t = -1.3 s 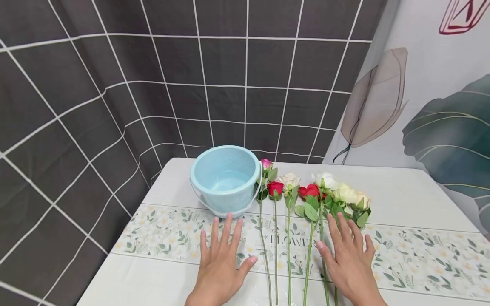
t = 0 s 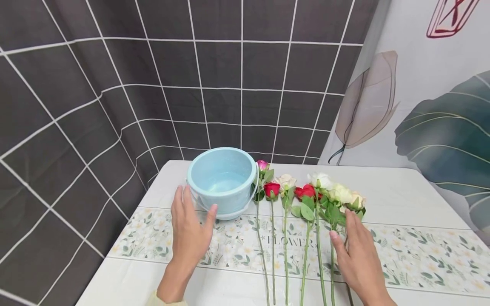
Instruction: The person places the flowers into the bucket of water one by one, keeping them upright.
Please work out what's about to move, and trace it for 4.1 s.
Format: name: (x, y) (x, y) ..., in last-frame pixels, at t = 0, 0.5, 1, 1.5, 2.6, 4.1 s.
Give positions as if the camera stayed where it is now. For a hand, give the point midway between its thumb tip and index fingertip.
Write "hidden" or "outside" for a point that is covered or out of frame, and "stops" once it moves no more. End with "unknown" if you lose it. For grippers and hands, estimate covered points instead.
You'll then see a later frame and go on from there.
peach-tinted cream rosebud: (352, 216) (352, 216) (352, 216) (352, 216) (352, 216) (347, 233)
left hand: (204, 196) (194, 189) stops
right hand: (345, 220) (363, 220) (372, 226) (364, 238) (353, 247) (353, 262)

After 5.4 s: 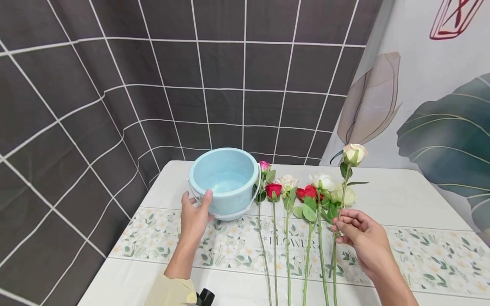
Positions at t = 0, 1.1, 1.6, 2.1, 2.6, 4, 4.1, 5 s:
peach-tinted cream rosebud: (342, 203) (309, 168) (294, 152) (281, 138) (273, 128) (249, 144) (245, 147) (249, 164)
right hand: (341, 217) (307, 185) (291, 168) (280, 149) (267, 142) (247, 165) (244, 167) (256, 159)

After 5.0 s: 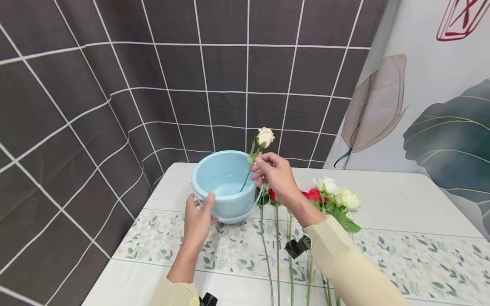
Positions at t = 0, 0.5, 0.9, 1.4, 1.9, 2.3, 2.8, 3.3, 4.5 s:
large pale yellow rose: (341, 221) (341, 221) (341, 221) (341, 221) (341, 221) (341, 221) (341, 221) (341, 221) (339, 237)
right hand: (258, 161) (293, 173) (313, 184) (332, 197) (349, 210) (353, 225) (353, 242) (348, 249) (346, 252)

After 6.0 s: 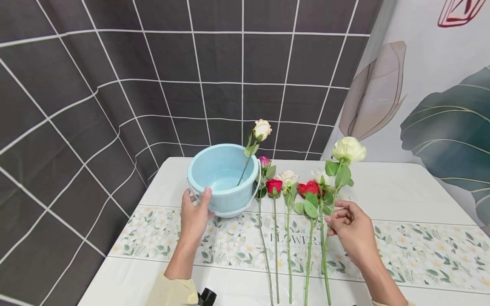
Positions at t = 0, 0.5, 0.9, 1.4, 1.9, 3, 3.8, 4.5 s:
large pale yellow rose: (333, 204) (324, 191) (315, 179) (302, 164) (290, 147) (272, 111) (251, 128) (238, 138)
right hand: (335, 210) (325, 198) (315, 186) (302, 172) (288, 156) (267, 126) (248, 143) (238, 157)

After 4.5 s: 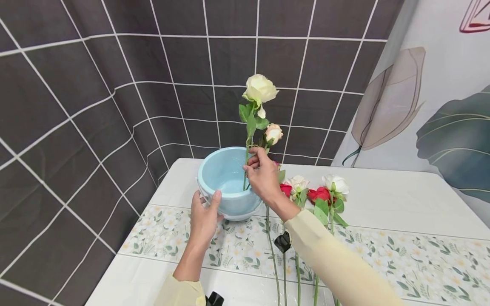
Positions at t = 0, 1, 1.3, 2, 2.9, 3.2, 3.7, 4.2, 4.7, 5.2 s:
large pale yellow rose: (249, 141) (239, 160) stops
white rose: (332, 227) (332, 227) (332, 227) (332, 227) (332, 227) (332, 227) (332, 227) (345, 236) (349, 230) (351, 217)
right hand: (248, 160) (272, 166) (290, 178) (327, 204) (354, 227) (351, 239) (342, 251) (336, 255) (338, 247) (341, 235)

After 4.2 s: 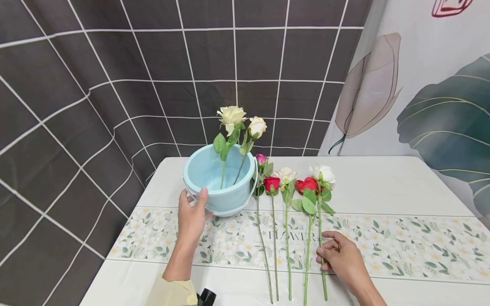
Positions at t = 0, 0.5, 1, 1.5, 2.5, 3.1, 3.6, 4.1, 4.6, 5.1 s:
white rose: (320, 227) (323, 221) (326, 208) (322, 191) (305, 157) (290, 136) (277, 119) (269, 105) (258, 106) (251, 120)
right hand: (325, 244) (325, 235) (328, 224) (323, 207) (304, 172) (287, 151) (274, 138) (263, 129) (251, 131) (241, 145)

